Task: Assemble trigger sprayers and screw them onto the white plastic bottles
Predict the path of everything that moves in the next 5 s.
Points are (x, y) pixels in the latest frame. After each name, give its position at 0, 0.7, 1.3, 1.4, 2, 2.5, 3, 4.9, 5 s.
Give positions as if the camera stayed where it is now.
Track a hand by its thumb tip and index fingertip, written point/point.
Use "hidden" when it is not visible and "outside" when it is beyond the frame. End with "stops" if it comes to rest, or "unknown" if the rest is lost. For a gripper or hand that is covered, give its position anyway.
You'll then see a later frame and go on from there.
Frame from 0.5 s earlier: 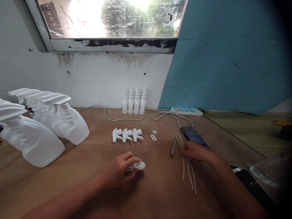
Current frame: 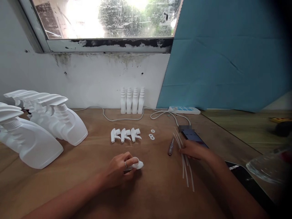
white trigger sprayer head: (138, 164) (138, 164) (137, 165) (135, 164) (135, 164) (133, 165) (134, 165) hidden (130, 167)
thin translucent dip tube: (182, 155) (184, 158) (173, 136) (170, 135) (153, 125) (147, 130) (145, 131) (137, 133) (135, 133)
left hand: (133, 168)/(138, 164) (134, 168)/(138, 165) (134, 168)/(137, 161) (133, 168)/(136, 157) (135, 169)/(138, 160) (135, 169)/(136, 163) (135, 170)/(136, 163) unknown
right hand: (181, 151)/(188, 157) (180, 151)/(182, 154) (172, 135)/(173, 137) (168, 133)/(168, 135) (143, 135)/(146, 145) (136, 140)/(145, 151) (133, 144)/(143, 154) (128, 147)/(138, 158) (127, 149)/(138, 160)

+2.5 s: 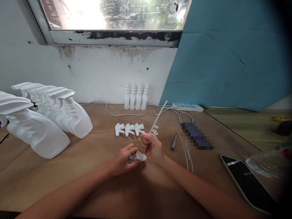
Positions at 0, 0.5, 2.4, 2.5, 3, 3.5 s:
white trigger sprayer head: (139, 157) (139, 158) hidden (135, 159) (139, 156) (151, 142)
thin translucent dip tube: (154, 125) (153, 125) (144, 127) (142, 127) (147, 127) (147, 119)
right hand: (144, 133)/(152, 145) (141, 137)/(150, 147) (136, 140)/(145, 151) (134, 142)/(144, 153) (143, 141)/(140, 138) (151, 143)/(149, 138)

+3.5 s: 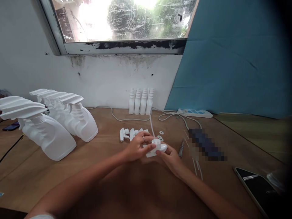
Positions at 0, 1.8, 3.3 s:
white trigger sprayer head: (156, 148) (201, 127) (165, 122)
thin translucent dip tube: (151, 125) (170, 128) hidden
white plastic bottle: (131, 102) (136, 126) (153, 152)
left hand: (155, 144)/(157, 139) (124, 129)/(127, 120) (145, 164)/(143, 150)
right hand: (156, 150)/(154, 144) (197, 129)/(193, 125) (173, 133)/(157, 113)

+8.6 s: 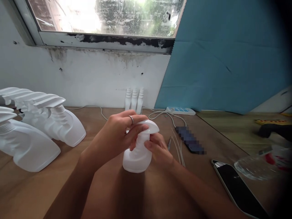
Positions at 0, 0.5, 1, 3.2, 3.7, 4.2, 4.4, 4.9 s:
white trigger sprayer head: (149, 127) (150, 133) (151, 135) (29, 124) (19, 123) (14, 123) (17, 122) (17, 122)
white plastic bottle: (138, 156) (136, 161) (135, 165) (57, 152) (51, 152) (47, 154) stops
left hand: (146, 126)/(151, 125) (149, 130)/(153, 132) (149, 132)/(153, 133) (52, 159)/(44, 153) (50, 158)/(36, 151) (49, 160)/(21, 151) (50, 164)/(31, 158) (118, 151)/(122, 138)
right hand: (144, 141)/(135, 141) (139, 142)/(138, 136) (136, 144)/(135, 143) unknown

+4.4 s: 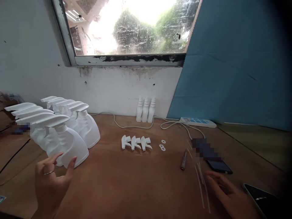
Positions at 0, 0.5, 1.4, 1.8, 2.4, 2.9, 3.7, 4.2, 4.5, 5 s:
white trigger sprayer head: (125, 142) (127, 142) (131, 148) (145, 168) stops
small white ring washer: (163, 149) (163, 149) (165, 150) (149, 167) hidden hidden hidden hidden hidden hidden
thin translucent dip tube: hidden hidden hidden hidden hidden hidden (196, 174) (198, 175) (197, 174) (206, 132)
left hand: (74, 158)/(63, 150) (130, 156)/(134, 144) (133, 151)/(129, 150) (148, 172)/(144, 166) (147, 173)/(152, 169) (147, 174)/(151, 171) (147, 174)/(147, 173) (147, 174)/(146, 171) (146, 174)/(146, 171) (146, 173)/(146, 165)
right hand: (208, 175)/(205, 174) (167, 156)/(162, 149) (165, 150)/(165, 151) (155, 172)/(149, 172) (154, 170)/(148, 168) (155, 170)/(147, 170) (152, 176)/(143, 165) (191, 160)/(199, 167) (194, 170)/(203, 175) (204, 146)/(209, 153)

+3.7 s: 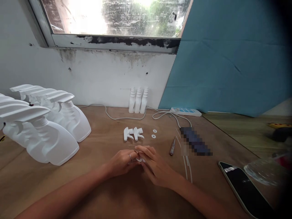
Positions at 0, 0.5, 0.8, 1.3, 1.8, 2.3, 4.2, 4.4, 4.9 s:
white trigger sprayer head: (140, 158) (140, 159) (140, 158) (139, 159) (139, 158) (138, 160) (139, 159) (143, 163) (170, 149)
thin translucent dip tube: (184, 159) (184, 159) (184, 158) (194, 121) (167, 127) (167, 134) (137, 132) (137, 128) (172, 122)
left hand: (139, 163)/(139, 162) (139, 163)/(138, 160) (138, 163)/(138, 160) (138, 163)/(138, 155) (139, 165)/(142, 156) (138, 166)/(141, 158) (140, 166)/(137, 149) (145, 163)/(142, 146) (135, 105)/(132, 102)
right hand: (144, 165)/(135, 155) (179, 147)/(185, 152) (181, 155)/(189, 159) (191, 133)/(195, 140) (155, 148)/(155, 149) (157, 140)/(156, 148) (165, 146)/(162, 134) (152, 161)/(138, 160) (176, 147)/(169, 139)

